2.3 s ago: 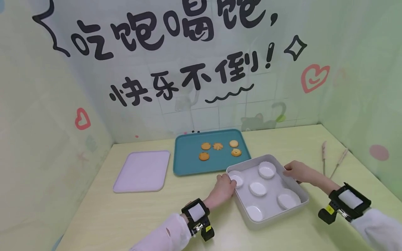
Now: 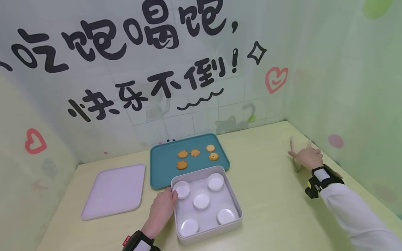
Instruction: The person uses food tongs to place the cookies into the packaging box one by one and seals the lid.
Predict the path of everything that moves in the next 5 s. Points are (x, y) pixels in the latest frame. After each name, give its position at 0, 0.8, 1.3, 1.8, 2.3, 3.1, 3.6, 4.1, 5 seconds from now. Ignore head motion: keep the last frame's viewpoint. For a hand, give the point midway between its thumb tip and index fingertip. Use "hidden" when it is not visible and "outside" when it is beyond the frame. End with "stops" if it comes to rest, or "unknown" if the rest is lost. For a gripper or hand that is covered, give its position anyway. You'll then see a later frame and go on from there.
pink food tongs: (300, 153) (283, 147) (241, 144) (224, 153) (224, 155) (223, 154) (211, 154) (191, 180) (193, 183)
golden swirl cookie: (214, 157) (214, 157) (214, 157) (214, 157) (214, 157) (212, 157) (197, 156) (180, 183) (179, 191)
right hand: (291, 154) (281, 153) (244, 149) (228, 156) (228, 159) (228, 157) (218, 159) (204, 181) (202, 181)

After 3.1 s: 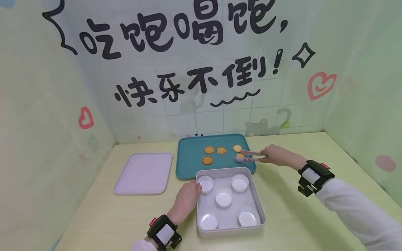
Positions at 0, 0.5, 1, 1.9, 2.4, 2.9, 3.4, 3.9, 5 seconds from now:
pink food tongs: (254, 156) (244, 155) (222, 177) (223, 180) (248, 150) (250, 149) (248, 148) (247, 148) (255, 152)
golden swirl cookie: (240, 158) (226, 154) (207, 177) (206, 185) stops
right hand: (258, 160) (248, 161) (233, 180) (231, 180) (255, 158) (254, 154) (251, 153) (251, 153) (262, 160)

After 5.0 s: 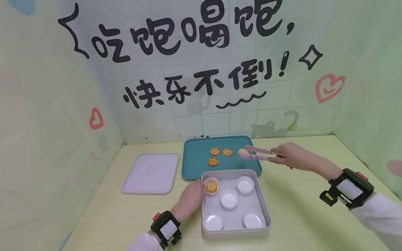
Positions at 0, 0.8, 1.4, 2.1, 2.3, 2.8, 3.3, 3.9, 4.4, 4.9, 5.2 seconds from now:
pink food tongs: (261, 153) (259, 180) (258, 182) (251, 166) (244, 159) (240, 151) (238, 149) (236, 150) (237, 149) (241, 149) (244, 155)
pale round cookie: (243, 152) (243, 181) (243, 185) stops
right hand: (268, 162) (266, 184) (263, 184) (256, 170) (252, 163) (244, 154) (241, 153) (239, 152) (240, 154) (246, 154) (252, 161)

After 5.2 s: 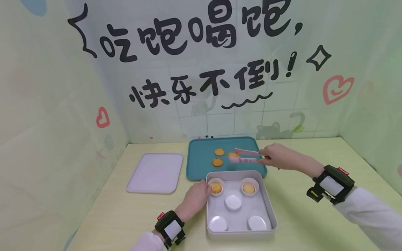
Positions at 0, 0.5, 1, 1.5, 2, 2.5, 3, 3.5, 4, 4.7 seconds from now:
pink food tongs: (250, 156) (252, 189) (252, 196) (252, 193) (241, 160) (231, 159) (227, 158) (226, 159) (228, 158) (240, 164)
flower-shaped cookie: (234, 155) (233, 190) (234, 197) (235, 200) stops
right hand: (257, 163) (259, 193) (258, 197) (258, 195) (250, 164) (236, 162) (233, 159) (231, 159) (233, 160) (250, 167)

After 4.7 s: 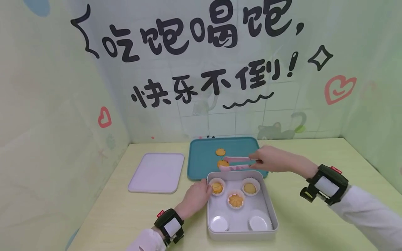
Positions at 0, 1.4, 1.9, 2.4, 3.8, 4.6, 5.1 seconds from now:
pink food tongs: (241, 163) (235, 214) (237, 207) (242, 166) (231, 150) (235, 148) (250, 153)
brown round cookie: (223, 165) (218, 220) stops
golden round cookie: (220, 152) (220, 152) (220, 152) (220, 152) (221, 151) (225, 149) (234, 153)
right hand: (250, 166) (243, 209) (246, 205) (250, 172) (235, 153) (240, 151) (257, 158)

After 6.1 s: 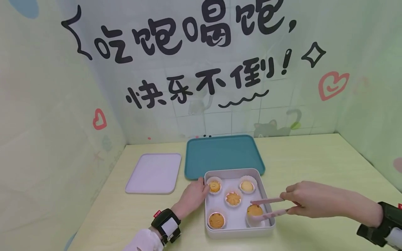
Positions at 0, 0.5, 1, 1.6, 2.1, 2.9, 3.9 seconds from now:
pink food tongs: (271, 208) (270, 212) (274, 164) (282, 152) (281, 154) (279, 156) (282, 163)
golden round cookie: (255, 211) (256, 219) stops
right hand: (280, 207) (278, 209) (283, 172) (278, 150) (277, 150) (275, 152) (255, 184)

